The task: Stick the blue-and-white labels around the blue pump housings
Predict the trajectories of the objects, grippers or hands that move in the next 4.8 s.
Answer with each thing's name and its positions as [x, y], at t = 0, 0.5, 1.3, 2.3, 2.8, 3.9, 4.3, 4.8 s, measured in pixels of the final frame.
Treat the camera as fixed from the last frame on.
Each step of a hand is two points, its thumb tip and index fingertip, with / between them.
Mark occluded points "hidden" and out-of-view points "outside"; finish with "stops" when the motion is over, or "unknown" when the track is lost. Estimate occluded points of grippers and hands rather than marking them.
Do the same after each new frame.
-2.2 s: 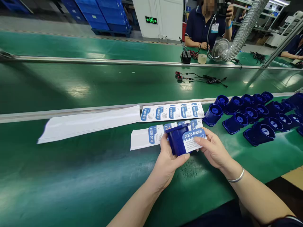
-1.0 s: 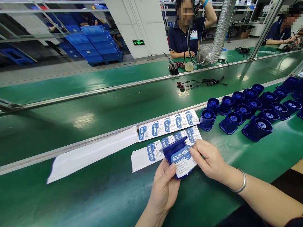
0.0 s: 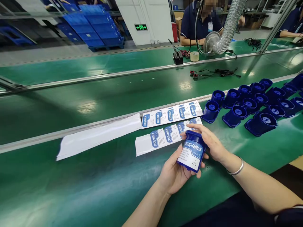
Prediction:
blue pump housing: [192, 151] [194, 149] [193, 144] [190, 142] [186, 145] [183, 155] [184, 154] [188, 149]
blue-and-white label: [191, 155] [192, 151] [190, 146] [187, 146] [185, 146] [178, 161] [183, 159] [184, 155]
left hand: [183, 143]/[202, 148] [185, 142]/[195, 140] [196, 150]/[191, 136] unknown
right hand: [200, 133]/[188, 126] [196, 132]/[195, 123] [196, 131]/[195, 121] [193, 142]/[183, 126] [194, 140]/[186, 127] [189, 154]/[181, 138] [191, 149]/[181, 136] [193, 143]/[184, 134]

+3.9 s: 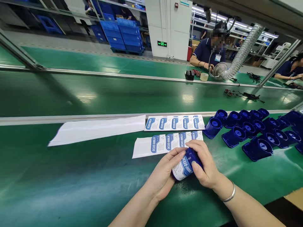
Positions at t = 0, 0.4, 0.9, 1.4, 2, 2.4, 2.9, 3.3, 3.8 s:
blue pump housing: [186, 165] [187, 164] [190, 160] [190, 157] [192, 158] [191, 152] [120, 157] [45, 163] [45, 163]
blue-and-white label: [183, 168] [185, 167] [188, 163] [188, 161] [191, 159] [189, 151] [128, 151] [62, 152] [62, 152]
left hand: [186, 152]/[187, 150] [191, 155]/[188, 152] [195, 165]/[190, 151] [198, 163]/[192, 149] [191, 166]/[191, 145] [191, 164]/[188, 144] unknown
right hand: [192, 165]/[186, 147] [194, 159]/[186, 145] [197, 155]/[189, 145] [196, 148]/[189, 143] [200, 141]/[192, 138] [204, 133]/[190, 136] [195, 141]/[193, 138] [179, 143]/[178, 136] [160, 141]/[160, 143]

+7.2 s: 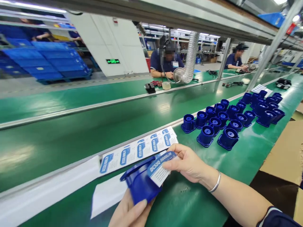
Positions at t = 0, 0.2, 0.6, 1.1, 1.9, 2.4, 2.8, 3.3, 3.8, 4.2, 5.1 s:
blue pump housing: hidden [151, 183] [153, 182] [157, 180] [158, 180] [157, 181] [157, 181] [156, 181] [155, 182] [154, 184] [142, 186]
blue-and-white label: [162, 167] [156, 174] [153, 183] [150, 188] [150, 188] [149, 189] [150, 188] [153, 186] [153, 186] [151, 188] [149, 185]
right hand: [163, 170]/[167, 158] [160, 174]/[164, 162] [158, 181]/[166, 172] [154, 187]/[164, 177] [153, 187]/[164, 177] [154, 187]/[162, 177] [154, 187]/[161, 177] [154, 188]/[162, 177] [154, 187]/[160, 177] [153, 188]/[161, 178] [155, 179]/[164, 176]

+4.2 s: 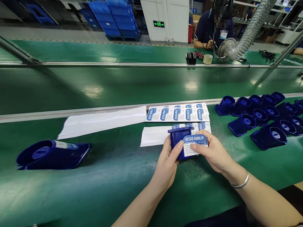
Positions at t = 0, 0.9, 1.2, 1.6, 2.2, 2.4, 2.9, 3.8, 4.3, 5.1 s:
blue pump housing: [181, 143] [177, 140] [178, 141] [181, 144] [177, 148] [179, 147] [190, 151] [197, 150] [197, 149] [187, 150]
blue-and-white label: [196, 145] [187, 142] [188, 144] [188, 147] [181, 155] [182, 153] [187, 155] [194, 152] [193, 152] [185, 154]
left hand: [182, 139]/[179, 128] [176, 138]/[174, 127] [177, 140]/[175, 128] [177, 143]/[179, 133] [166, 150]/[175, 142] [168, 144]/[180, 137] [183, 141]/[203, 150] [195, 153]/[200, 141] [203, 163]/[200, 140] [182, 139]/[186, 135]
right hand: [191, 146]/[195, 141] [195, 139]/[198, 140] [198, 138]/[206, 149] [201, 138]/[211, 153] [192, 146]/[202, 151] [194, 140]/[197, 136] [205, 132]/[195, 126] [199, 132]/[200, 124] [198, 132]/[200, 124] [195, 145]/[188, 131]

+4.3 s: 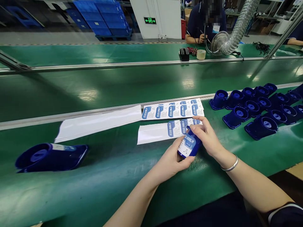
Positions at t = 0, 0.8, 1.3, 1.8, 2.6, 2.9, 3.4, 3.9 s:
blue pump housing: [190, 143] [180, 144] [182, 141] [180, 146] [182, 141] [185, 140] [188, 148] [191, 141]
blue-and-white label: [187, 146] [179, 148] [181, 143] [177, 150] [180, 144] [182, 143] [182, 149] [186, 142]
left hand: [196, 155]/[194, 135] [175, 134]/[180, 131] [190, 145]/[184, 129] [178, 134]/[181, 132] [191, 145]/[185, 133] [193, 144]/[187, 134] [190, 140]/[192, 139] [195, 159]/[192, 132]
right hand: [190, 126]/[193, 119] [186, 139]/[180, 127] [190, 131]/[183, 124] [186, 140]/[179, 128] [188, 135]/[181, 128] [186, 134]/[182, 126] [184, 135]/[180, 129] [192, 126]/[186, 125]

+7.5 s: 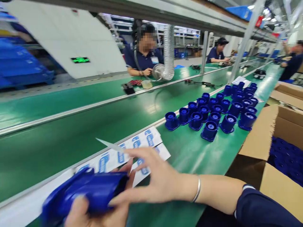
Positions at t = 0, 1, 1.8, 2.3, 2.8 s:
blue pump housing: [88, 194] [122, 198] [127, 194] stops
blue-and-white label: [114, 147] [140, 185] stops
left hand: [99, 181]/[113, 163] [114, 193]/[126, 176] [121, 192]/[128, 176] stops
right hand: [104, 221]/[124, 153] [133, 193]/[145, 178] [131, 195]/[144, 182] stops

